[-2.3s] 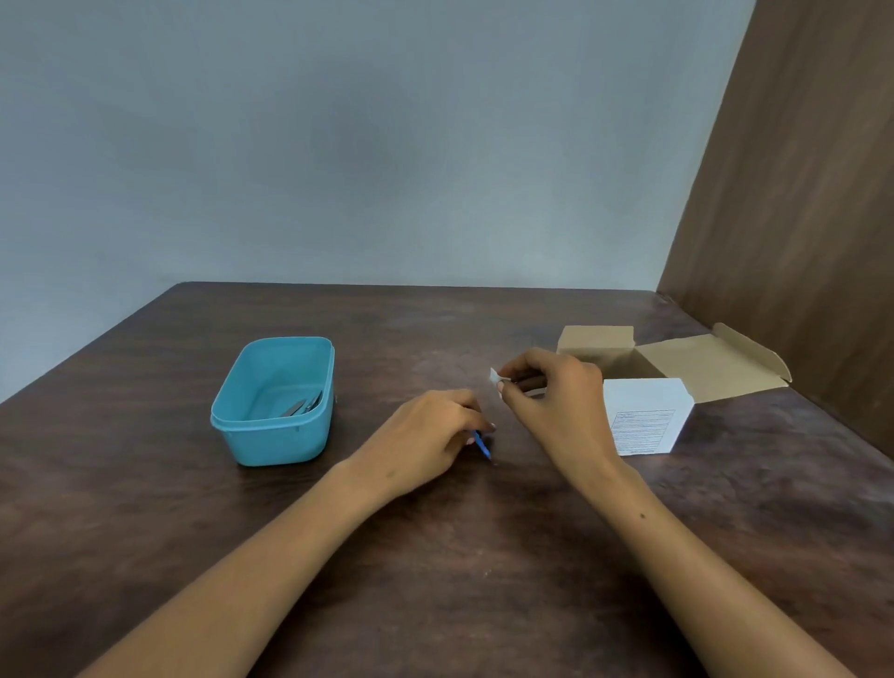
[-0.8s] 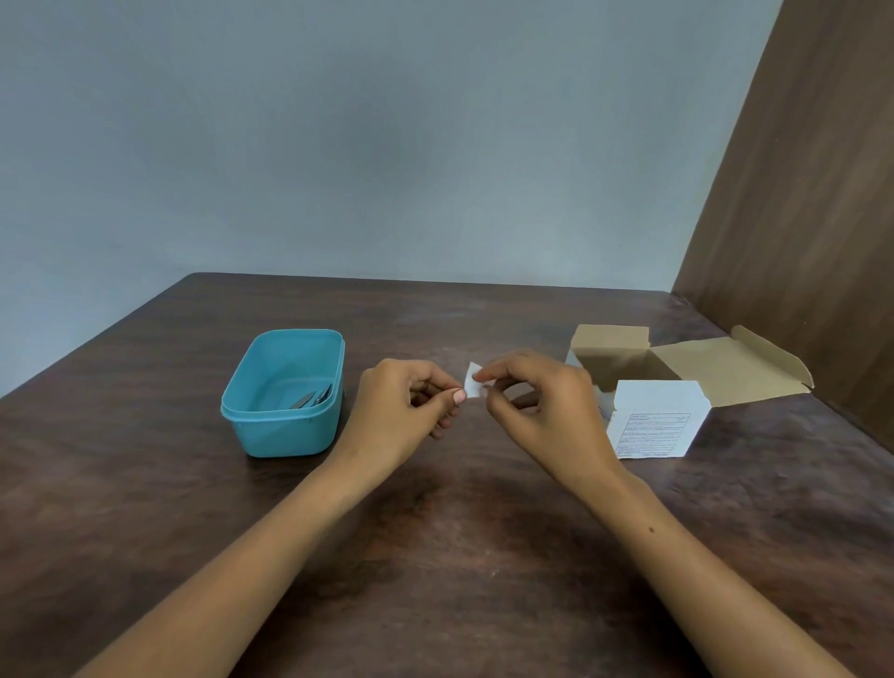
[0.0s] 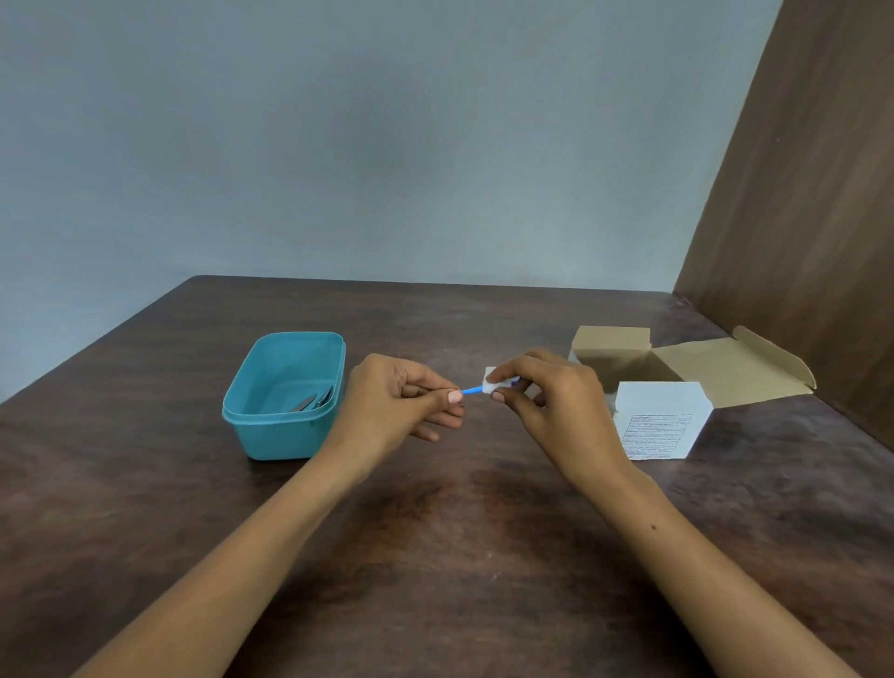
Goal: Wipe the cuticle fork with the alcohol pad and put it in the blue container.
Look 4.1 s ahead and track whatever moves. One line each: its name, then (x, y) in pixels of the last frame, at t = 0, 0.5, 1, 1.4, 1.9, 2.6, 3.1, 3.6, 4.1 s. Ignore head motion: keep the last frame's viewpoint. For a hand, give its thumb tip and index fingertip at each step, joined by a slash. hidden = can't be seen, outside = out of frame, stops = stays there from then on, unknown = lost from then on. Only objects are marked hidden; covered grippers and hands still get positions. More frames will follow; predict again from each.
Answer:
blue cuticle fork: (475, 390) (472, 391) (468, 391) (483, 392) (488, 394) (516, 404) (505, 404) (493, 405) (486, 390)
white alcohol pad: (494, 379) (478, 389) (479, 385) (469, 393) (474, 394) (466, 397) (472, 390) (478, 382) (493, 361)
left hand: (459, 392)/(461, 390) (460, 382)/(460, 391) (460, 375)/(465, 391) (458, 374)/(458, 388) (463, 379)/(465, 395) (461, 380)/(462, 396) (465, 388)/(465, 402) (476, 391)/(468, 389) (486, 411)/(483, 406)
right hand: (493, 390)/(486, 381) (479, 399)/(486, 387) (484, 396)/(477, 383) (473, 396)/(475, 384) (471, 397)/(485, 380) (469, 398)/(474, 392) (465, 405)/(471, 401) (475, 387)/(491, 378) (497, 362)/(532, 352)

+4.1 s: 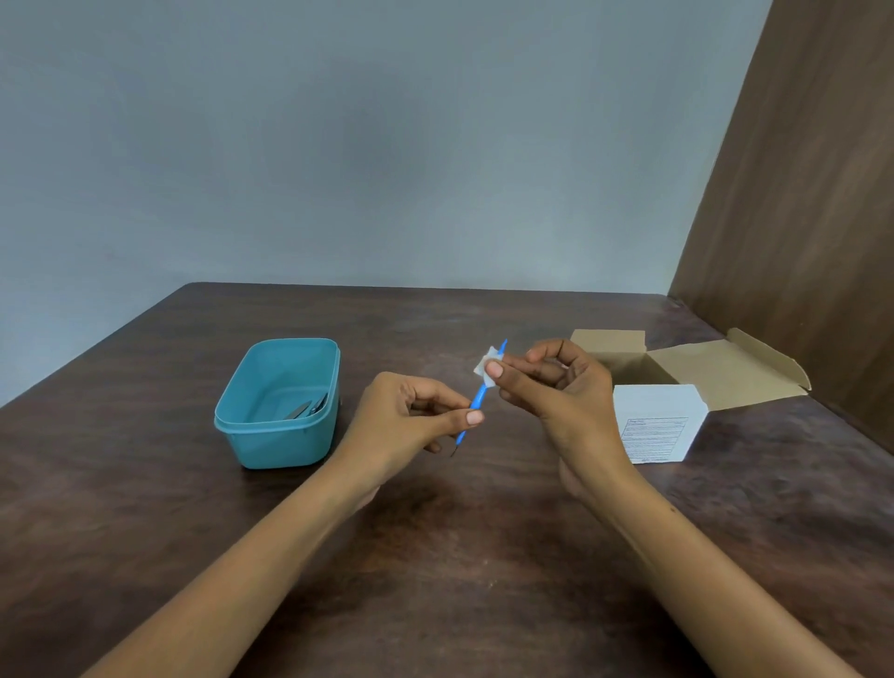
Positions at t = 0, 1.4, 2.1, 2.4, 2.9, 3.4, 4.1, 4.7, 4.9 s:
blue cuticle fork: (481, 396) (482, 389) (479, 389) (471, 379) (476, 381) (484, 384) (472, 406) (446, 405) (454, 405)
white alcohol pad: (487, 366) (501, 353) (504, 350) (467, 375) (482, 363) (501, 351) (470, 413) (453, 444) (459, 444)
left hand: (481, 417)/(478, 412) (473, 400)/(491, 418) (472, 399)/(489, 419) (463, 390)/(486, 407) (469, 391)/(489, 409) (476, 390)/(492, 413) (471, 377)/(481, 375) (443, 365)/(452, 371) (456, 374)/(461, 383)
right hand: (491, 367)/(527, 357) (513, 354)/(544, 345) (517, 351)/(543, 345) (481, 380)/(507, 364) (495, 367)/(521, 350) (514, 352)/(542, 339) (463, 405)/(507, 374) (446, 444)/(478, 402) (447, 435)/(489, 393)

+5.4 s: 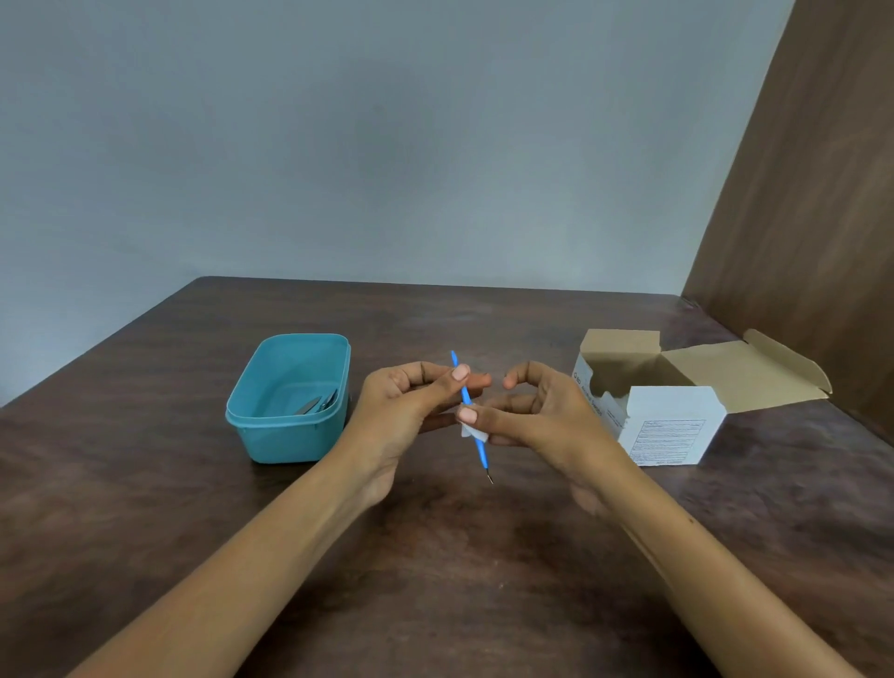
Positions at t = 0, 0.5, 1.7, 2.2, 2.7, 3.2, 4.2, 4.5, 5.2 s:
blue cuticle fork: (471, 415) (476, 415) (446, 380) (449, 381) (449, 382) (440, 370) (438, 382) (438, 379) (428, 354)
white alcohol pad: (472, 426) (475, 427) (485, 432) (491, 432) (492, 435) (498, 422) (491, 428) (501, 426) (499, 401)
left hand: (465, 368)/(474, 381) (468, 373)/(481, 385) (451, 361)/(457, 367) (460, 373)/(461, 373) (464, 375)/(464, 375) (453, 359)/(454, 364) (453, 372)/(451, 376) (453, 370)/(451, 375) (442, 343)/(442, 348)
right hand: (461, 414)/(497, 388) (461, 414)/(511, 387) (473, 426)/(511, 399) (474, 424)/(522, 407) (479, 425)/(519, 404) (489, 411)/(527, 393) (490, 414)/(497, 410) (501, 418)/(525, 402) (507, 392)/(527, 386)

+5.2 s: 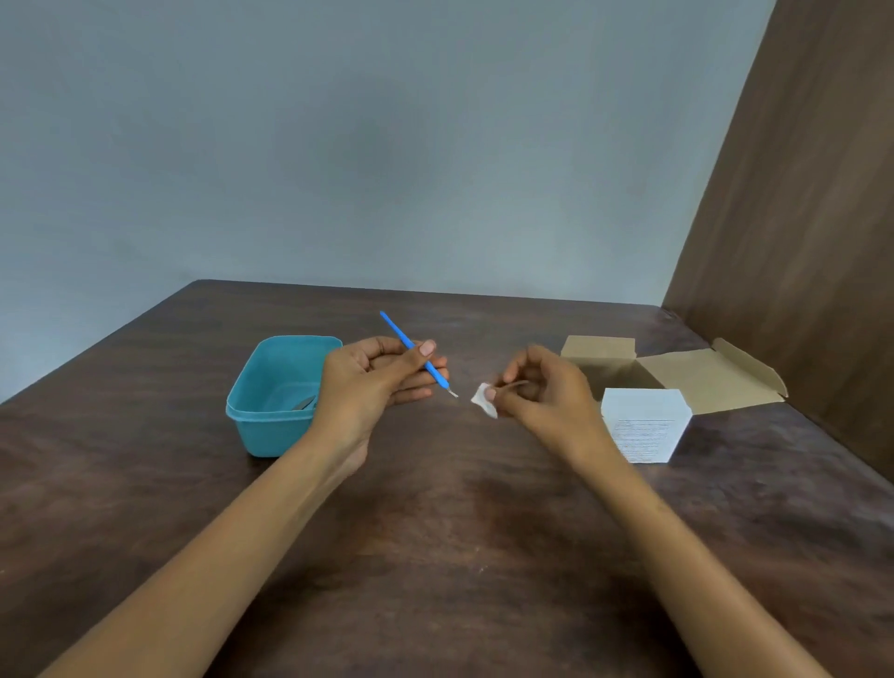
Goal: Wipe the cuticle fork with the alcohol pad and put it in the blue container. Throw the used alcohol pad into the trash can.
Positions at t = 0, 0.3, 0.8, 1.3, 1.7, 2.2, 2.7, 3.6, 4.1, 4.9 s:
blue cuticle fork: (418, 354) (355, 328) (302, 372) (297, 387) (294, 400) stops
white alcohol pad: (483, 400) (449, 413) (448, 415) (458, 408) (473, 403) (537, 454) outside hidden hidden hidden
left hand: (431, 344)/(431, 349) (375, 321)/(369, 324) (320, 376)/(304, 372) (376, 316)/(368, 332) (440, 381)/(441, 388) (487, 428)/(497, 425) outside outside outside (599, 427)/(592, 411)
right hand: (491, 391)/(508, 385) (453, 404)/(460, 403) (454, 409)/(457, 406) (461, 400)/(466, 401) (473, 396)/(482, 392) (534, 444)/(546, 436) outside outside outside (630, 458)/(683, 439)

